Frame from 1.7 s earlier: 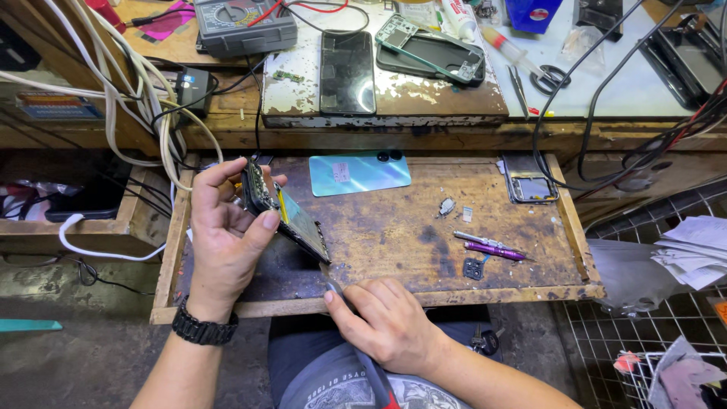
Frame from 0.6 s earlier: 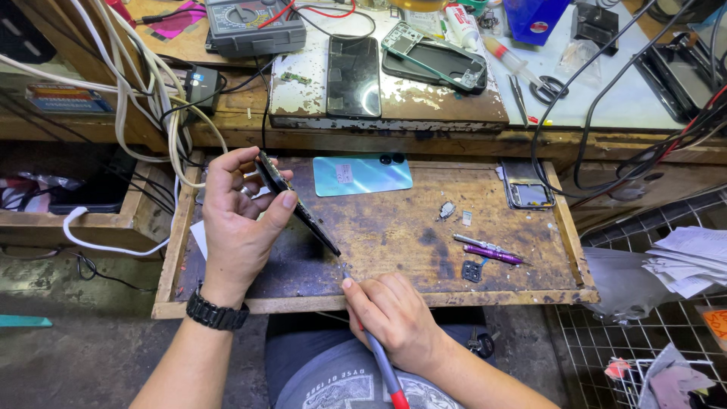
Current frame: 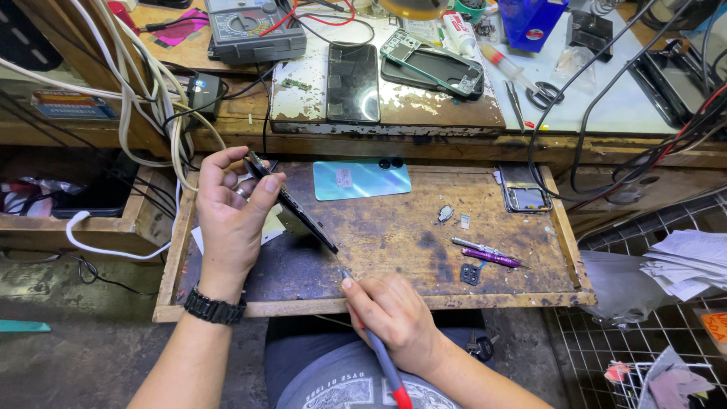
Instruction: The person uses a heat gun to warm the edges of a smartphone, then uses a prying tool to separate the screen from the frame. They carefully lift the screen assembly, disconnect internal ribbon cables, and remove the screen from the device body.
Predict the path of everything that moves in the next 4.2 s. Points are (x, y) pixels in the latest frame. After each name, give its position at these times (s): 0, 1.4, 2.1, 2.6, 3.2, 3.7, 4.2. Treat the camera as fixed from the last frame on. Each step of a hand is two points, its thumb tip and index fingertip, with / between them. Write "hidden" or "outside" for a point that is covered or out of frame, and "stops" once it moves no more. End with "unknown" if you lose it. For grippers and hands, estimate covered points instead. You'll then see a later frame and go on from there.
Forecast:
smartphone body frame with battery: (293, 204) (312, 194) stops
gray utility knife with red end: (378, 349) (389, 322) (373, 326) (370, 327) (371, 330) (374, 325) (423, 310)
left hand: (275, 180)/(249, 151) (295, 178)/(274, 159) (294, 178)/(273, 159) (293, 179)/(273, 159) (292, 179)/(272, 160) (292, 179)/(273, 161) (298, 183)/(280, 154)
right hand: (355, 302)/(347, 279) (363, 288)/(361, 260) (357, 288)/(353, 264) (355, 292)/(351, 266) (356, 295)/(349, 268) (354, 290)/(348, 263) (393, 281)/(392, 249)

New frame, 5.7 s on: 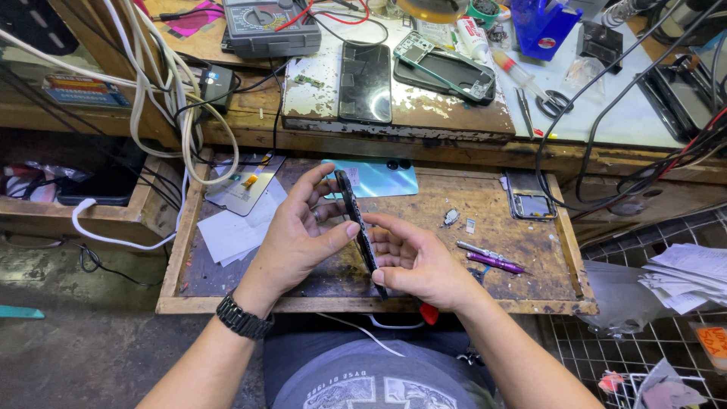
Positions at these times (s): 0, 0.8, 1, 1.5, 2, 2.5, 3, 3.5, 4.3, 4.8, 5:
smartphone body frame with battery: (361, 233) (368, 230) (374, 228) (378, 228) (386, 226) (402, 241) (408, 240) (423, 243) (418, 249) (441, 261) (440, 264)
black phone screen panel: (356, 234) (350, 235) (349, 231) (352, 233) (352, 233) (359, 242) (374, 244) (369, 247) (369, 252) (376, 261) (379, 263)
left hand: (354, 229)/(336, 165) (352, 229)/(329, 163) (355, 233)/(328, 163) (358, 242)/(329, 160) (359, 251)/(321, 158) (373, 288)/(335, 178) (387, 310)/(375, 219) (386, 309)/(375, 221) (397, 316)/(378, 218) (401, 321)/(382, 223) (400, 322)/(383, 223)
right hand: (376, 277)/(364, 218) (380, 274)/(370, 218) (385, 274)/(377, 216) (389, 277)/(382, 214) (395, 283)/(392, 213) (403, 306)/(411, 225) (399, 312)/(406, 227) (406, 310)/(415, 236) (403, 316)/(419, 231) (415, 322)/(420, 254) (415, 325)/(417, 259)

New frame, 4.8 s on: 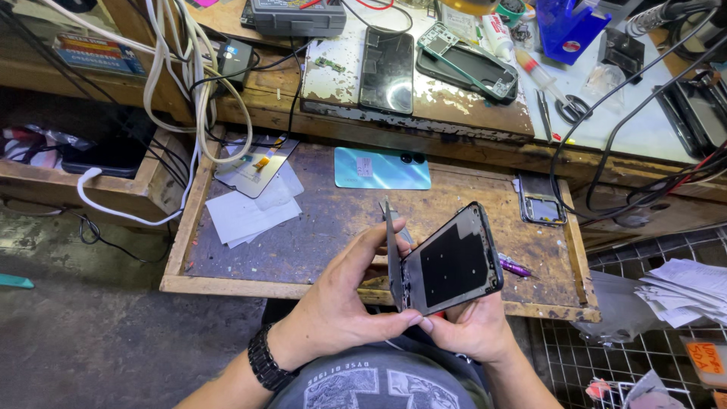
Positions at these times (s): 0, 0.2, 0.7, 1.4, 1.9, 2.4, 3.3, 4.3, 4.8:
smartphone body frame with battery: (453, 261) (452, 264) (400, 249) (369, 241) (373, 244) (388, 244) (449, 272) (454, 279) (456, 275)
black phone screen panel: (393, 257) (396, 259) (367, 242) (329, 219) (333, 222) (345, 223) (416, 262) (401, 268) (397, 264)
left hand: (415, 320)/(402, 219) (414, 320)/(403, 218) (396, 310)/(389, 228) (366, 277)/(383, 225) (368, 280)/(389, 226) (382, 291)/(397, 231) (417, 329)/(417, 230) (414, 325)/(414, 227) (412, 321)/(413, 223)
right hand: (424, 321)/(432, 253) (423, 324)/(429, 257) (408, 323)/(423, 239) (414, 281)/(408, 277) (419, 287)/(417, 290) (423, 287)/(428, 294) (438, 323)/(447, 224) (442, 326)/(462, 230) (446, 323)/(463, 226)

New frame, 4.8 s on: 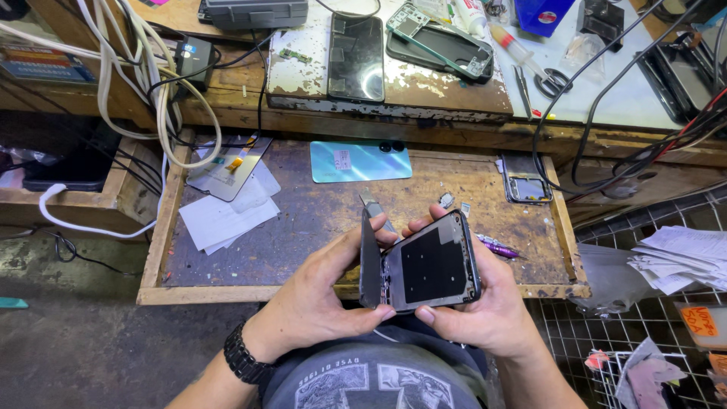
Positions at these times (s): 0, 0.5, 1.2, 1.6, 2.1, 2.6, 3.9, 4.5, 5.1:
smartphone body frame with battery: (431, 264) (432, 258) (435, 253) (432, 250) (434, 243) (432, 242) (405, 233) (431, 243) (396, 222)
black phone screen panel: (369, 258) (360, 246) (367, 231) (373, 227) (378, 222) (381, 223) (367, 214) (392, 219) (358, 210)
left hand: (389, 314)/(382, 214) (382, 309)/(382, 227) (370, 269)/(388, 231) (362, 245)/(392, 232) (378, 282)/(393, 227) (379, 281)/(400, 229) (383, 264)/(380, 199) (399, 286)/(393, 206) (376, 258)/(373, 207)
right hand: (423, 313)/(436, 212) (430, 307)/(433, 209) (448, 273)/(429, 198) (444, 264)/(427, 198) (450, 249)/(428, 195) (445, 243)/(427, 195) (417, 225)/(394, 199) (466, 239)/(416, 202) (412, 201)/(388, 204)

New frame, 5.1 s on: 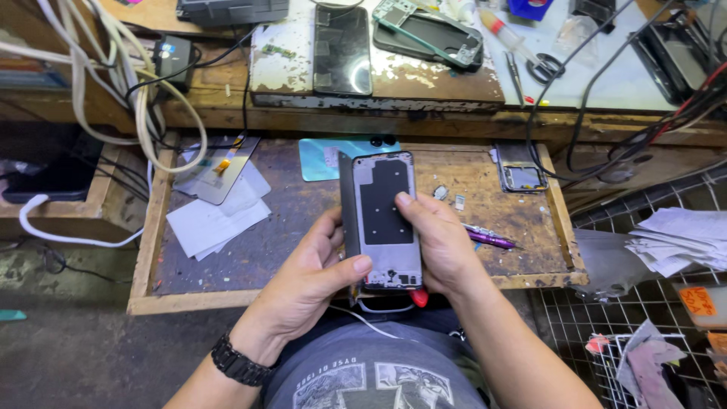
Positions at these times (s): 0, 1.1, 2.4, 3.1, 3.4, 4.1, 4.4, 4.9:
smartphone body frame with battery: (387, 220) (344, 202) (313, 191) (319, 192) stops
black phone screen panel: (348, 210) (306, 202) (268, 194) (281, 197) stops
metal tweezers: (513, 77) (513, 77) (509, 63) (405, 261) (359, 272) (351, 271) (355, 272) (349, 270)
left hand: (367, 261)/(364, 206) (331, 237)/(322, 192) (305, 237)/(288, 179) (314, 236)/(294, 180) (316, 237)/(294, 183) (322, 241)/(296, 184) (326, 245)/(294, 182) (321, 238)/(293, 181)
right hand: (404, 198)/(380, 202) (490, 243)/(490, 231) (526, 81)/(525, 63) (415, 268)/(407, 244) (379, 287)/(376, 268) (368, 283)/(367, 269) (368, 281)/(368, 269) (364, 281)/(364, 264)

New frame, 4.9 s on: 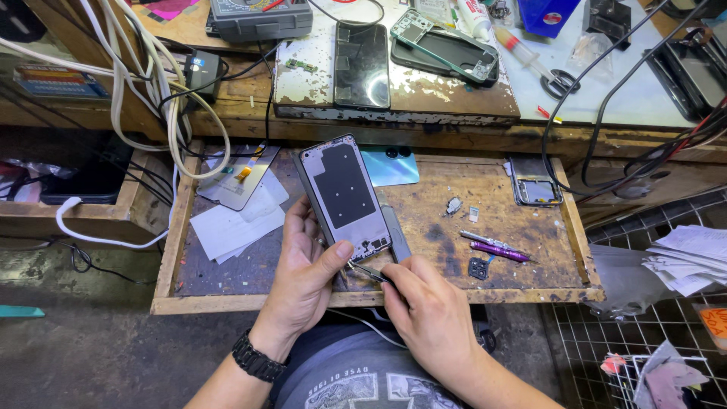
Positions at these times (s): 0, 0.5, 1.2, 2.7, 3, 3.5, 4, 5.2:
left hand: (347, 245)/(320, 190) (325, 232)/(319, 194) (344, 251)/(321, 194) (343, 246)/(324, 194) stops

